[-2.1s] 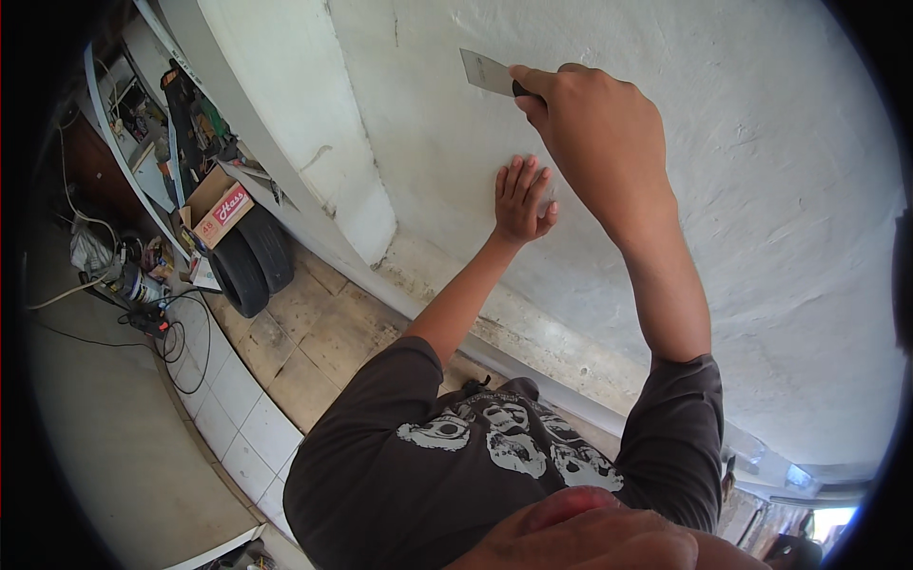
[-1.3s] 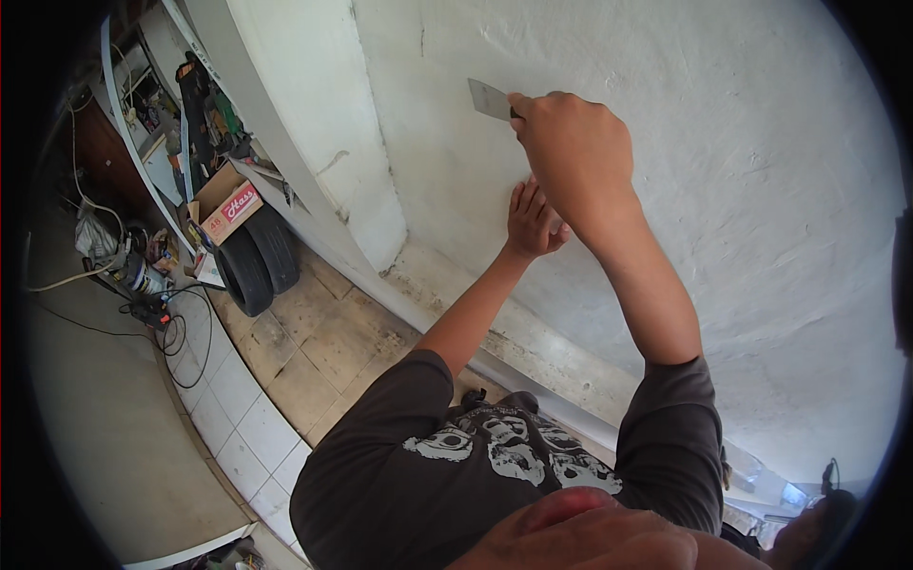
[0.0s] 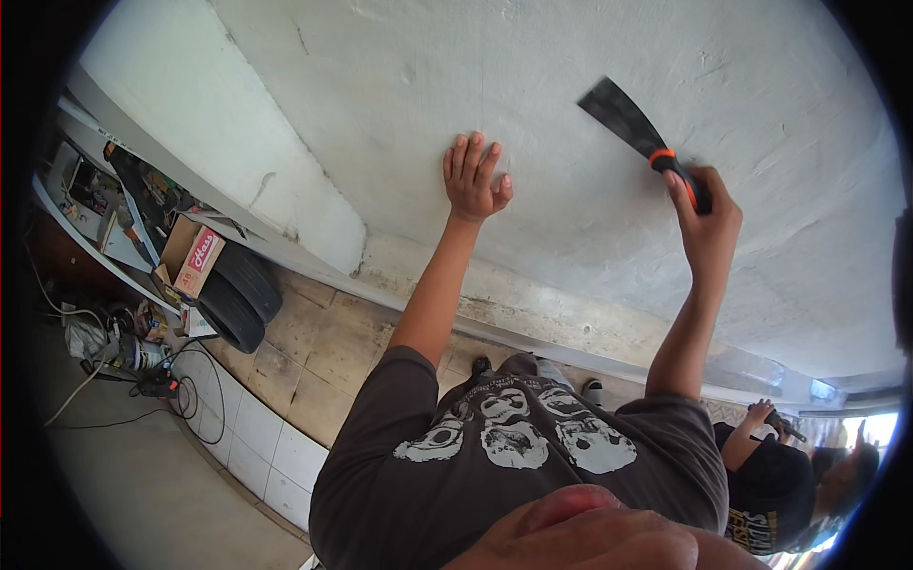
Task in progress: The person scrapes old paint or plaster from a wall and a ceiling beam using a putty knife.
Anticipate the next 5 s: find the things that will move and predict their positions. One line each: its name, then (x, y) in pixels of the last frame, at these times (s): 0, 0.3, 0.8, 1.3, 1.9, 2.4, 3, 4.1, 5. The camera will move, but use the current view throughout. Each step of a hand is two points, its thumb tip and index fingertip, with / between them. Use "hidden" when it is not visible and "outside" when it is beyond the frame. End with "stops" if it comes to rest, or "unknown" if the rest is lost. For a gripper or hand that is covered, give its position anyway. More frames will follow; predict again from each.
putty knife with black and orange handle: (645, 140) (700, 235) (750, 181) (777, 230) (820, 163) (782, 137) (755, 152) (763, 153) (750, 140)
left hand: (505, 176)/(495, 143) (502, 175)/(486, 143) (498, 175)/(481, 143) (503, 183)/(479, 148) (510, 190)/(481, 152) (533, 209)/(483, 155) unknown
right hand: (665, 174)/(682, 177) (706, 259)/(709, 269) (747, 224)/(738, 216) (766, 260)/(758, 240) (787, 200)/(818, 182) (744, 178)/(781, 157) (726, 180)/(765, 148) (744, 151)/(801, 109) (710, 128)/(775, 103)

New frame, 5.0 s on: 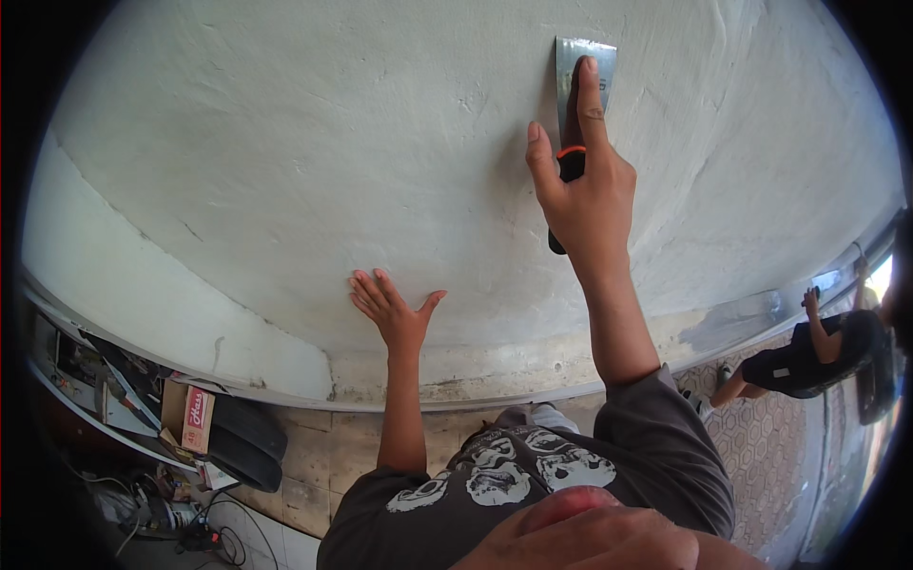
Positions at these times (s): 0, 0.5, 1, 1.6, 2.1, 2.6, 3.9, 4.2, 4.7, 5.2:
putty knife with black and orange handle: (575, 140) (550, 179) (554, 146) (545, 215) (536, 295) (586, 384) hidden (811, 230) (812, 201) (786, 297)
right hand: (532, 153)/(582, 83) (511, 158)/(569, 80) (504, 152)/(572, 71) (508, 207)/(558, 138) (534, 324)/(533, 270) (576, 399)/(585, 369) unknown

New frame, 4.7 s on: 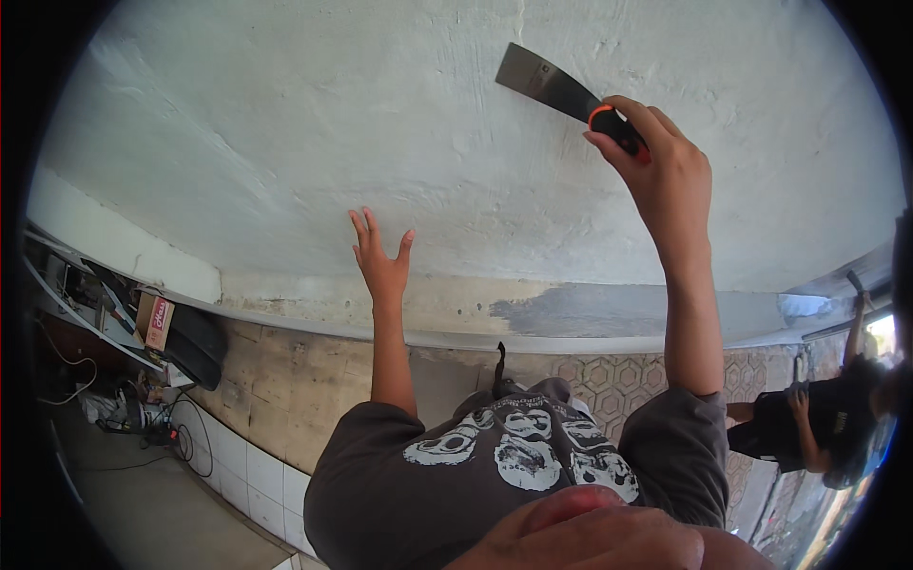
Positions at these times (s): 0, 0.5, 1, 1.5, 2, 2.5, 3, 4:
putty knife with black and orange handle: (579, 104) (615, 298) (776, 397) (730, 430) (858, 301) (864, 272) (865, 273) (868, 308)
left hand: (416, 233)/(367, 210) (545, 384)/(527, 372) (630, 388)/(614, 379) (709, 366)/(698, 358) (818, 283)/(811, 285) (824, 253)/(813, 261) stops
right hand: (579, 129)/(596, 101) (638, 326)/(632, 299) (772, 393)/(777, 388) (736, 411)/(731, 420) (871, 300)/(863, 302) (879, 272)/(871, 271) (879, 269)/(869, 270) (886, 305)/(881, 307)

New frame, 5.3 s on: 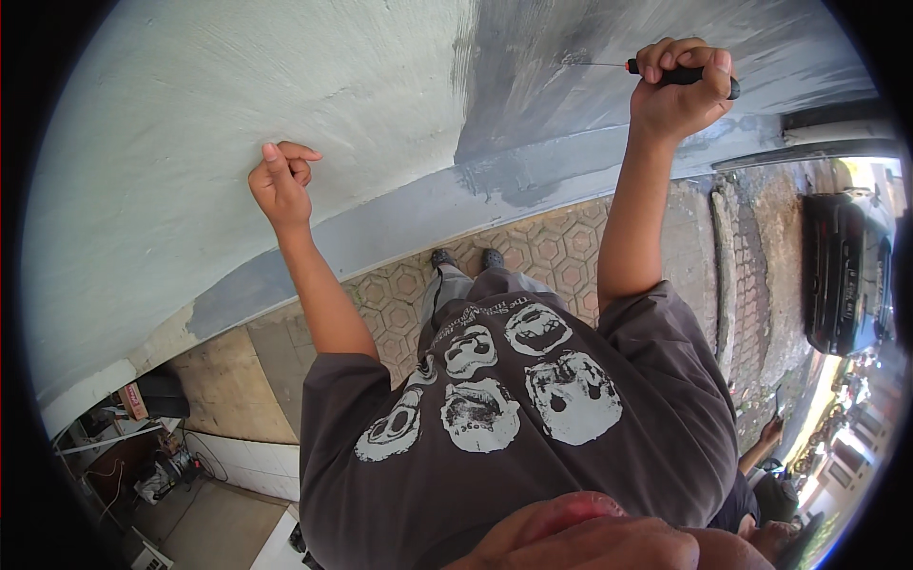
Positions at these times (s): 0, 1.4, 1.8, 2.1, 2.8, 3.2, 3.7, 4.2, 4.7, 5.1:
putty knife with black and orange handle: (635, 66) (655, 60) (614, 50) (619, 56) (602, 45) (593, 79) (443, 209) (472, 233) (470, 242) (475, 248)
left hand: (264, 145)/(313, 159) (263, 143)/(313, 156) (262, 146)/(312, 160) (260, 147)/(311, 163) (267, 146)/(315, 165) (285, 168)/(327, 170) (267, 273)/(299, 271) (264, 285)/(293, 287) stops
right hand: (716, 54)/(679, 64) (753, 46)/(706, 55) (707, 31)/(667, 49) (721, 49)/(680, 59) (688, 27)/(651, 57) (643, 57)/(629, 28) (477, 209)/(480, 203) (467, 246)/(480, 232) (467, 257)/(475, 240) (482, 248)/(472, 257)

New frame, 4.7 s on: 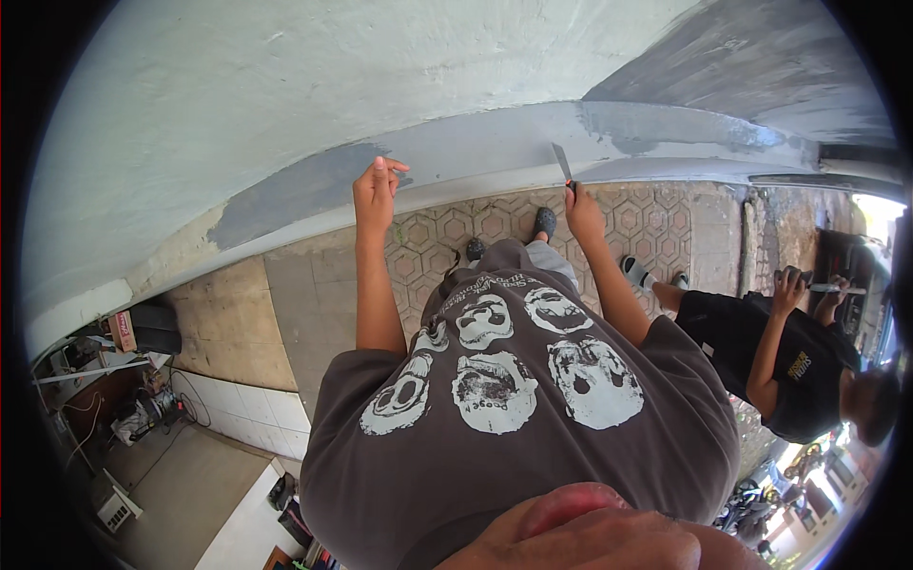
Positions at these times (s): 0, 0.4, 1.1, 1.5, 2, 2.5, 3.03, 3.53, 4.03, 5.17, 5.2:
putty knife with black and orange handle: (569, 178) (568, 187) (456, 132) (401, 72) outside hidden hidden hidden hidden hidden hidden
left hand: (377, 156)/(404, 171) (382, 155)/(409, 169) (343, 212)/(370, 212) (321, 241)/(348, 236) (289, 244)/(315, 235) (256, 237)/(282, 230) (207, 256)/(230, 250) (216, 242)/(240, 238) (231, 239)/(255, 234) (147, 219)/(136, 216) (138, 215)/(123, 216)
right hand: (565, 191)/(573, 178) (577, 187)/(563, 196) (496, 134)/(500, 115) outside unknown

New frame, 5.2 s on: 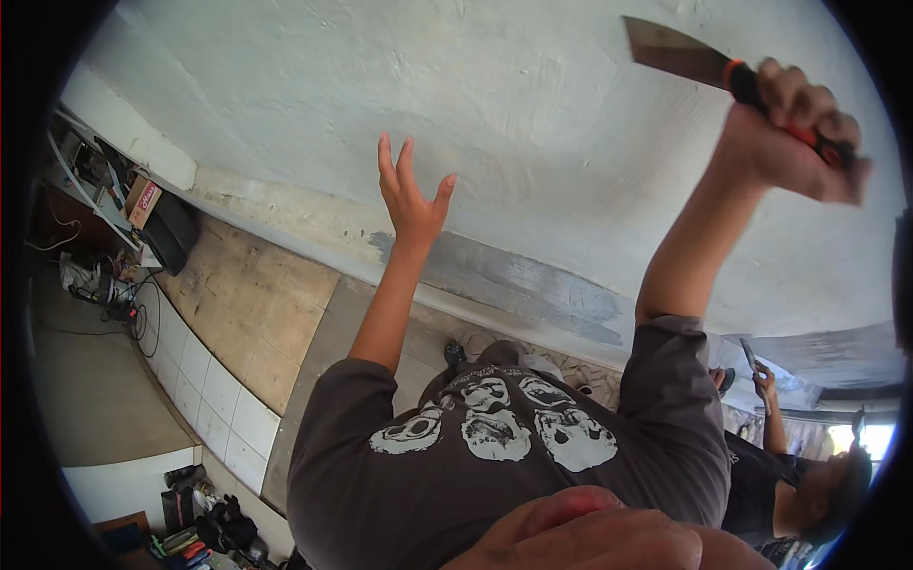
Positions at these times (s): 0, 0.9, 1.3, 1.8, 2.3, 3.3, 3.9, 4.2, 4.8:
putty knife with black and orange handle: (730, 74) (571, 55) (592, 32) (556, 34) (602, 43) (601, 25) (545, 48) (539, 37) (566, 153)
left hand: (454, 175)/(416, 144) (429, 95)/(419, 61) (426, 96)/(422, 61) (423, 100)/(422, 61) stops
right hand: (856, 184)/(811, 141) (747, 70)/(666, 67) (750, 7)/(678, 26) outside/(672, 22) (726, 7)/(675, 34) outside/(663, 30) outside/(630, 20) outside/(620, 15) (601, 109)/(595, 145)

